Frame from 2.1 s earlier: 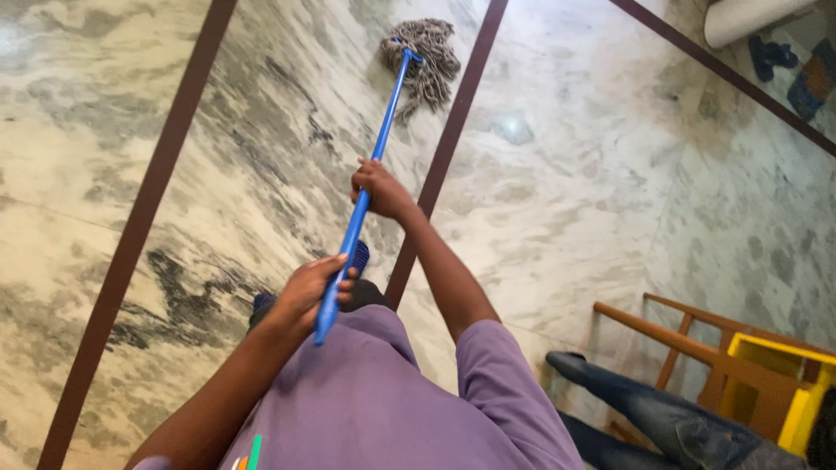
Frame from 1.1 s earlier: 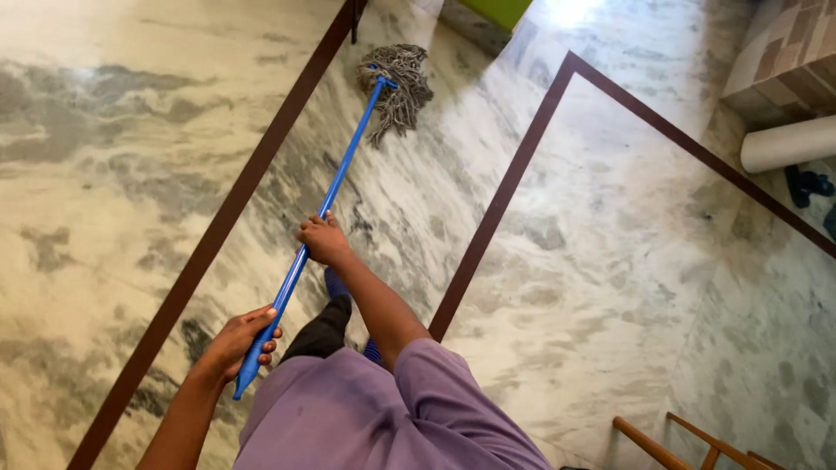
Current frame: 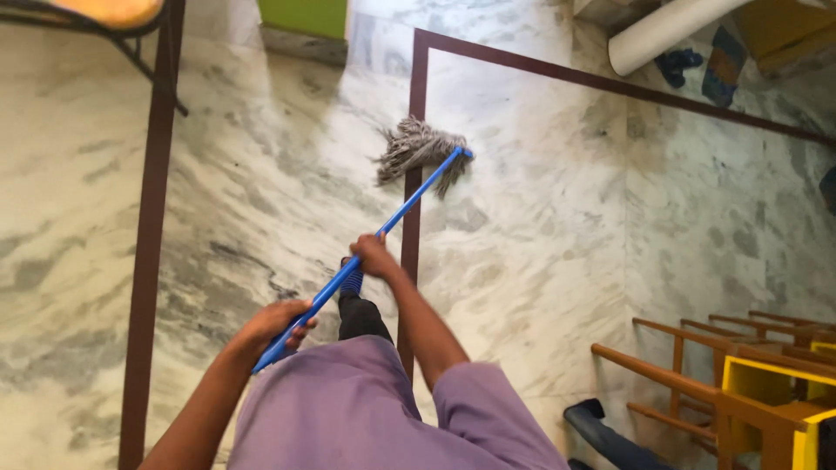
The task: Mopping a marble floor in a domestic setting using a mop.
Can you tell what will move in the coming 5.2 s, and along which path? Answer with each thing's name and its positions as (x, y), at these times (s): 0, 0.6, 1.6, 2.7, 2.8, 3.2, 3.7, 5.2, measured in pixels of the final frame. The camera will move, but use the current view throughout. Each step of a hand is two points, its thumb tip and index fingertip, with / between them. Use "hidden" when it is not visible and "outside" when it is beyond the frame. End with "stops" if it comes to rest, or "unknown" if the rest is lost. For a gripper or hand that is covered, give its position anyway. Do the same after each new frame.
string mop with blue handle: (398, 214) (350, 232) (407, 122) outside outside outside outside outside
left hand: (309, 300)/(310, 314) (201, 412)/(216, 407) (338, 226)/(342, 243) (396, 19)/(398, 28) (400, 17)/(400, 26) outside outside outside
right hand: (345, 263)/(353, 259) (263, 328)/(286, 316) (351, 183)/(366, 179) (381, 16)/(387, 10) (383, 12)/(387, 5) outside outside outside

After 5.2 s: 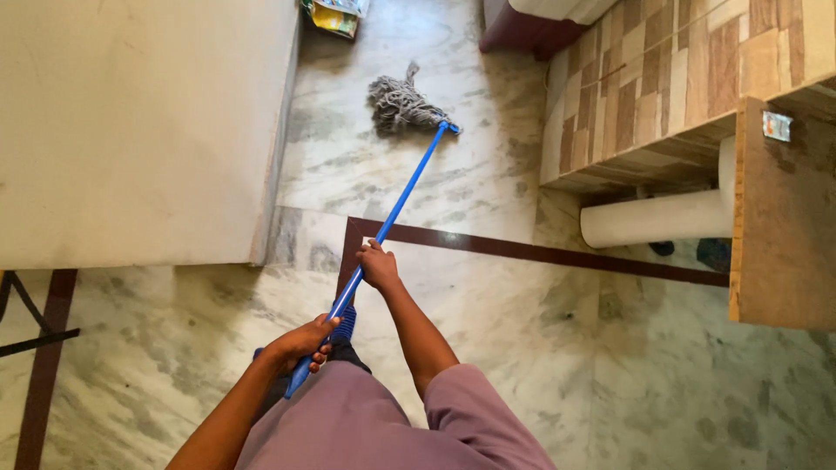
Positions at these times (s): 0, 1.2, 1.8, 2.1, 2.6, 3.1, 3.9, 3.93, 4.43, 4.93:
string mop with blue handle: (393, 214) (394, 212) (360, 228) (364, 174) (359, 112) (393, 92) (450, 132) (451, 137) (405, 154) (444, 112)
left hand: (340, 318)/(340, 320) (341, 334)/(343, 338) (274, 385)/(281, 387) (301, 300)/(303, 310) (278, 250)/(286, 258) (330, 195)/(331, 202) (357, 204)/(356, 214) (357, 202)/(354, 214) (254, 261)/(259, 263) (354, 186)/(352, 199)
right hand: (362, 269)/(360, 262) (350, 278)/(359, 271) (300, 310)/(319, 302) (319, 241)/(334, 236) (305, 187)/(321, 182) (351, 151)/(357, 145) (384, 179)/(397, 177) (385, 180)/(398, 179) (315, 190)/(337, 188) (376, 156)/(389, 158)

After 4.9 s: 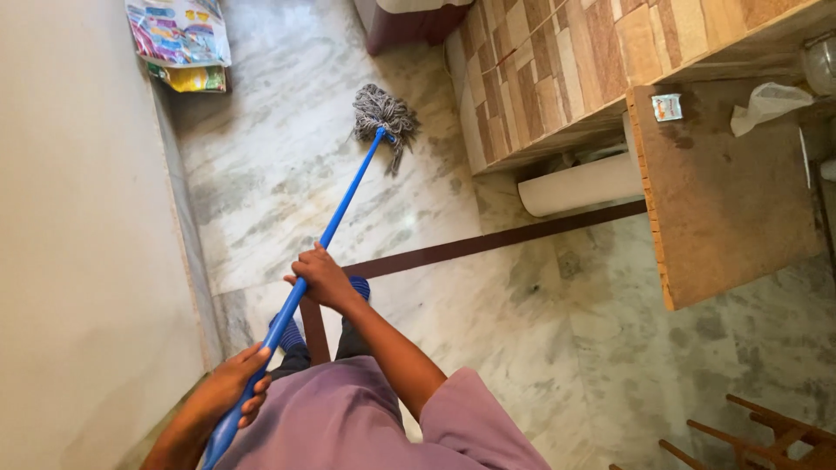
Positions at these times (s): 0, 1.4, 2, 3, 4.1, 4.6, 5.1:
string mop with blue handle: (340, 213) (339, 228) (435, 178) (412, 292) (510, 256) (447, 228) (473, 221)
left hand: (268, 348)/(272, 357) (251, 392)/(249, 385) (375, 271)/(366, 266) (215, 395)/(219, 371) (415, 290)/(409, 289) (318, 282)/(316, 278) (362, 264)/(357, 256)
right hand: (286, 280)/(301, 276) (277, 319)/(285, 314) (383, 227)/(385, 227) (312, 323)/(320, 331) (434, 258)/(436, 266) (357, 240)/(369, 247) (395, 230)/(401, 239)

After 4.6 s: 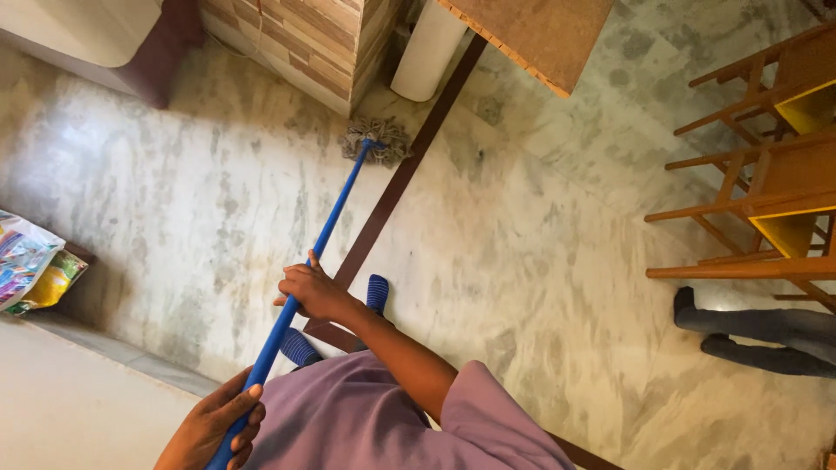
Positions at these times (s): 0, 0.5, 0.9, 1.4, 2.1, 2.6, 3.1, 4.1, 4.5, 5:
string mop with blue handle: (332, 221) (351, 188) (357, 211) (423, 245) (405, 246) (467, 183) (455, 187) (460, 173) (484, 166) (521, 190)
left hand: (262, 380)/(268, 368) (288, 324)/(287, 314) (298, 341)/(289, 326) (321, 362)/(327, 343) (298, 363)/(296, 347) (391, 271)/(390, 260) (383, 286)/(382, 275) (400, 272)/(398, 272) (447, 256)/(446, 259) (491, 274)/(495, 286)
right hand: (278, 298)/(294, 292) (303, 256)/(315, 257) (313, 275)/(323, 276) (360, 292)/(368, 294) (335, 301)/(347, 301) (405, 232)/(415, 235) (399, 235)/(405, 238) (408, 224)/(417, 224) (431, 220)/(439, 218) (480, 251)/(490, 248)

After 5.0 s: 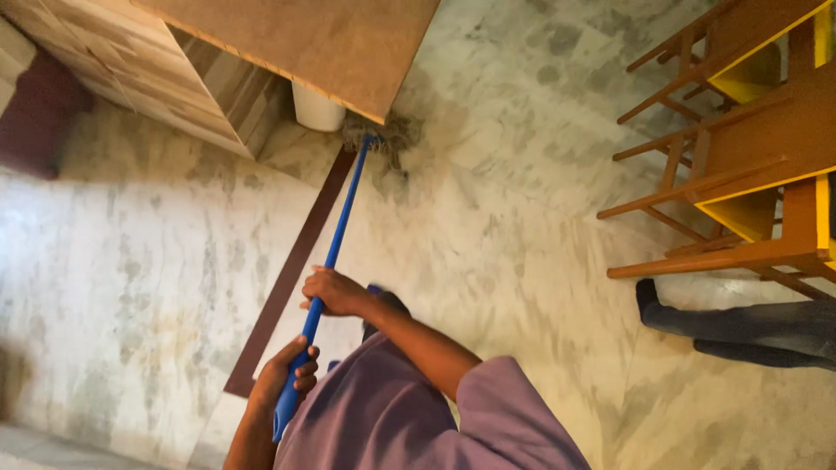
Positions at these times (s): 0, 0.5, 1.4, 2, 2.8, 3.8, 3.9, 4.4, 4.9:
string mop with blue handle: (341, 228) (407, 131) (376, 233) (392, 204) (460, 234) (490, 85) (489, 83) (429, 178) (447, 116)
left hand: (300, 337)/(306, 350) (387, 216)/(394, 229) (335, 401)/(342, 381) (375, 317)/(364, 311) (396, 357)/(393, 331) (478, 158)/(472, 144) (472, 168)/(465, 150) (411, 290)/(402, 275) (436, 187)/(430, 183)
right hand: (300, 306)/(315, 300) (378, 199)/(386, 198) (363, 348)/(371, 335) (367, 295)/(378, 289) (397, 313)/(405, 311) (459, 147)/(463, 147) (451, 153)/(456, 153) (402, 259)/(411, 256) (422, 181)/(428, 176)

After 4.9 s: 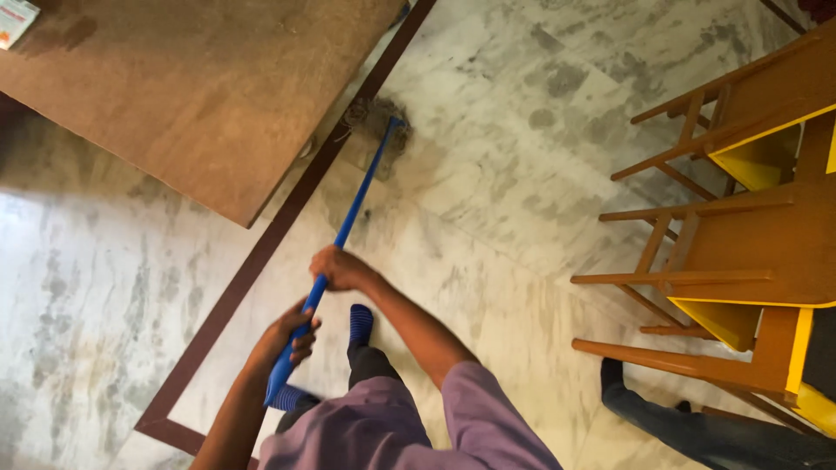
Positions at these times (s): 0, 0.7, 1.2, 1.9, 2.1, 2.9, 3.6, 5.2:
string mop with blue handle: (351, 217) (360, 215) (312, 300) (393, 160) (381, 190) (375, 172) (391, 250) (400, 205)
left hand: (307, 313)/(314, 295) (298, 373)/(304, 326) (249, 441)/(261, 406) (368, 243)/(371, 236) (340, 305)/(342, 295) (351, 262)/(348, 252) (321, 373)/(326, 359) (330, 319)/(334, 330)
right hand: (317, 283)/(324, 278) (314, 297)/(327, 297) (271, 388)/(281, 387) (364, 222)/(373, 220) (351, 274)/(357, 266) (354, 244)/(359, 240) (342, 341)/(351, 336) (346, 287)/(362, 283)

